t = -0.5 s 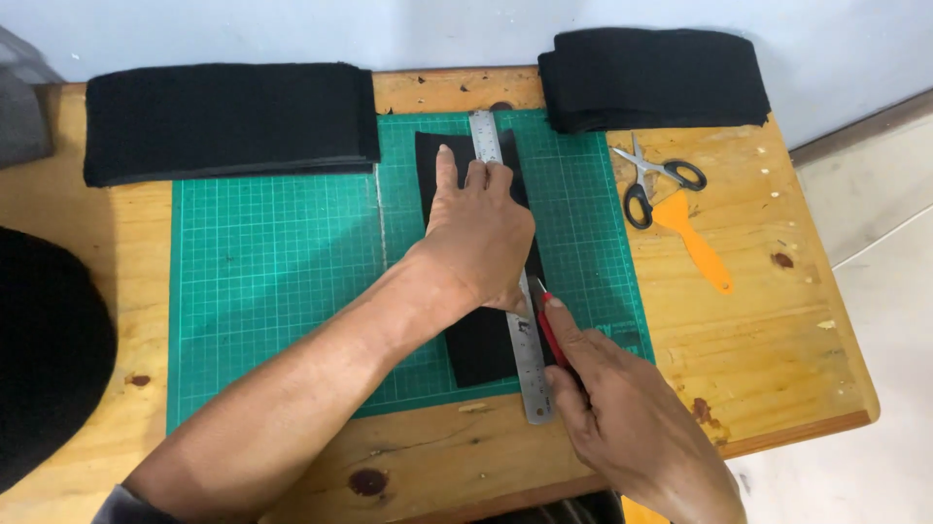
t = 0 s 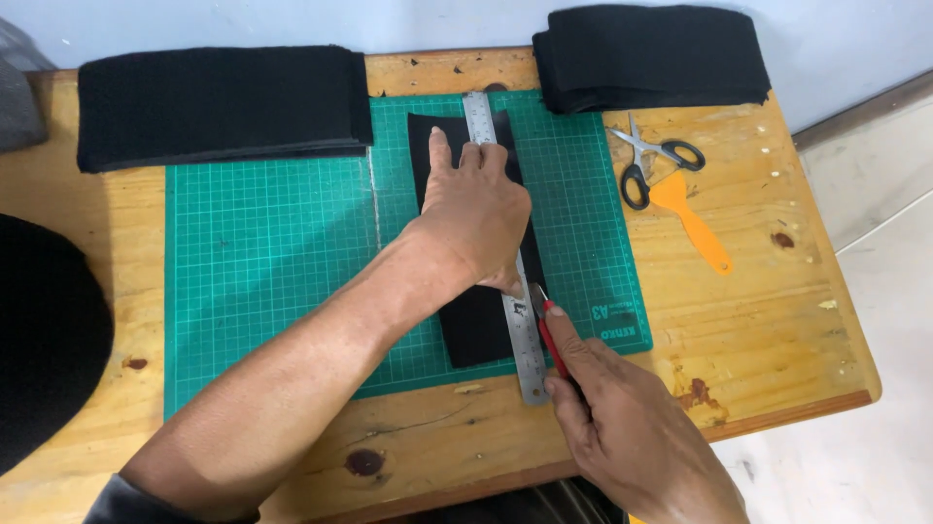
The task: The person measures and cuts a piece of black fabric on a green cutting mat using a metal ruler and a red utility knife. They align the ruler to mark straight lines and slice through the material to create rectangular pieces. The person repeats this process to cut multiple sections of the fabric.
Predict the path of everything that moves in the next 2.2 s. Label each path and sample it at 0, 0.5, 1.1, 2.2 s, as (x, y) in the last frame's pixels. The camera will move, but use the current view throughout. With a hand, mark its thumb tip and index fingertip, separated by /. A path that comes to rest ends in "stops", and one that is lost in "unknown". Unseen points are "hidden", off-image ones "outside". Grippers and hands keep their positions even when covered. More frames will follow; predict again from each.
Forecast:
red utility knife: (554, 342) (558, 369) (570, 411) (520, 146)
left hand: (523, 300)/(495, 202) (523, 300)/(497, 210) (521, 300)/(495, 209) (523, 292)/(508, 177)
right hand: (552, 386)/(548, 307) (561, 419)/(554, 337) (576, 472)/(573, 387) (526, 157)/(525, 119)

